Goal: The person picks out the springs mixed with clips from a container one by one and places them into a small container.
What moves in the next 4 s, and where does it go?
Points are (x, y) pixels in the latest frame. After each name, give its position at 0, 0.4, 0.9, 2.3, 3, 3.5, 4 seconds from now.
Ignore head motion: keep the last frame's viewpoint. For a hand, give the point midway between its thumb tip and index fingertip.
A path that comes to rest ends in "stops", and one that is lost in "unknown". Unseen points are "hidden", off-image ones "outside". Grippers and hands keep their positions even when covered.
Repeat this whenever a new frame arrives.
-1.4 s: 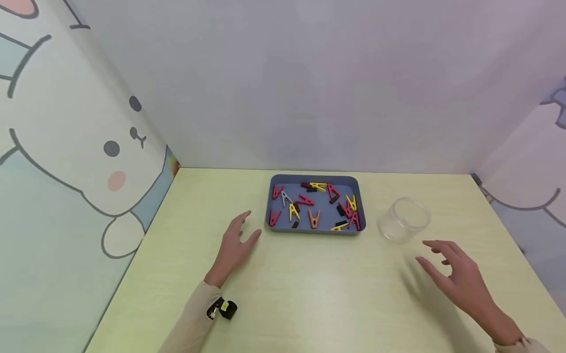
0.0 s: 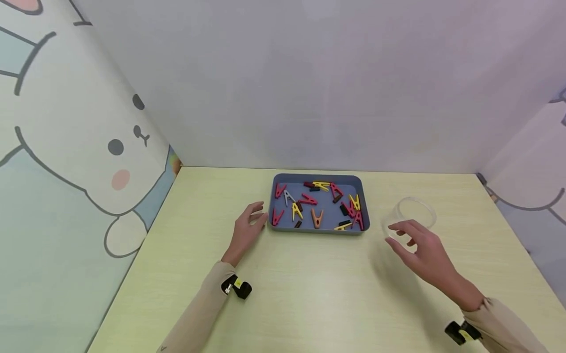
right hand: (392, 239) (384, 236) (372, 230) (351, 221) (347, 224) (343, 225) (341, 227)

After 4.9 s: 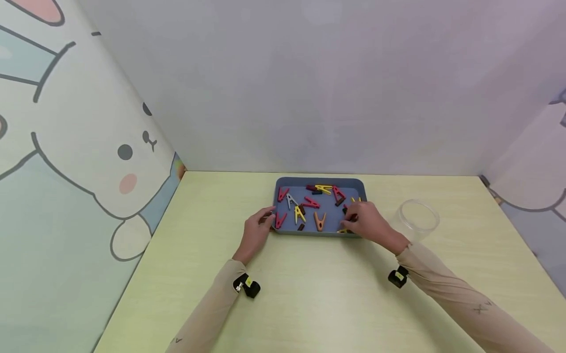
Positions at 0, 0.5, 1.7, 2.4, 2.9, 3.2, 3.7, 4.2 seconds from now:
small black spring: hidden (351, 216) (358, 210) (368, 209) (378, 209) (385, 209) (398, 210) (405, 211)
right hand: (344, 225) (348, 222) (361, 220) (372, 221) (382, 220) (390, 221) (402, 221) (410, 221)

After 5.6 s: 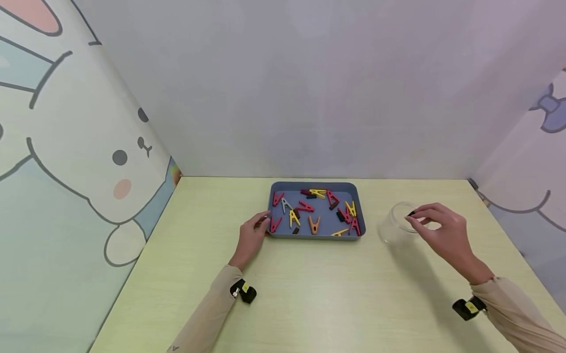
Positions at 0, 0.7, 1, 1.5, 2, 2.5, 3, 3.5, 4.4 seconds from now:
small black spring: (411, 213) (412, 214) (411, 215) (406, 226) stops
right hand: (417, 223) (416, 223) (414, 223) (413, 224) (412, 221) (404, 219) (394, 217) (388, 215) (369, 213)

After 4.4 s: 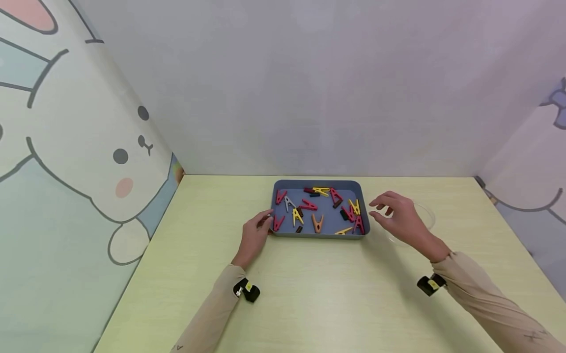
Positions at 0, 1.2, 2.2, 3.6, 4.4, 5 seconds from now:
right hand: (374, 213) (356, 214) (349, 218) stops

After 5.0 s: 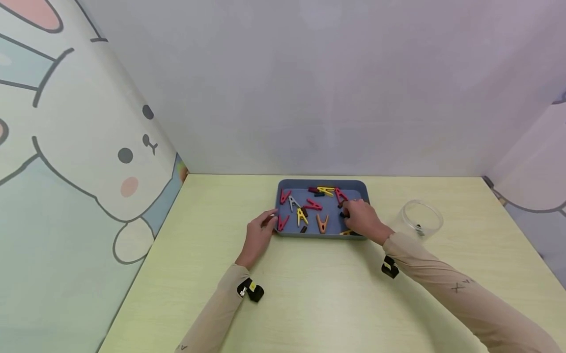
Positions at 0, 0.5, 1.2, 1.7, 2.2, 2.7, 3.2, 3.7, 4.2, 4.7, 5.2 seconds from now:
small black spring: (344, 215) (344, 213) (348, 215) (349, 214) (352, 214) (355, 212) (362, 212) (367, 213) (373, 210) (378, 208) (383, 206)
right hand: (350, 218) (347, 216) (350, 219) (352, 218) (356, 218) (358, 217) (365, 217) (370, 217) (376, 215) (384, 214) (390, 212)

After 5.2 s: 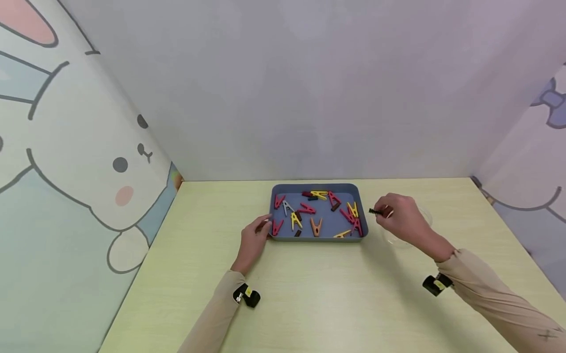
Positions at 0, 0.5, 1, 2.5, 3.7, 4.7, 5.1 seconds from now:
small black spring: (374, 211) (382, 210) (389, 209) (408, 210) (412, 214) (410, 220) (405, 232)
right hand: (381, 215) (388, 215) (396, 214) (416, 215) (421, 218) (417, 221) (416, 221)

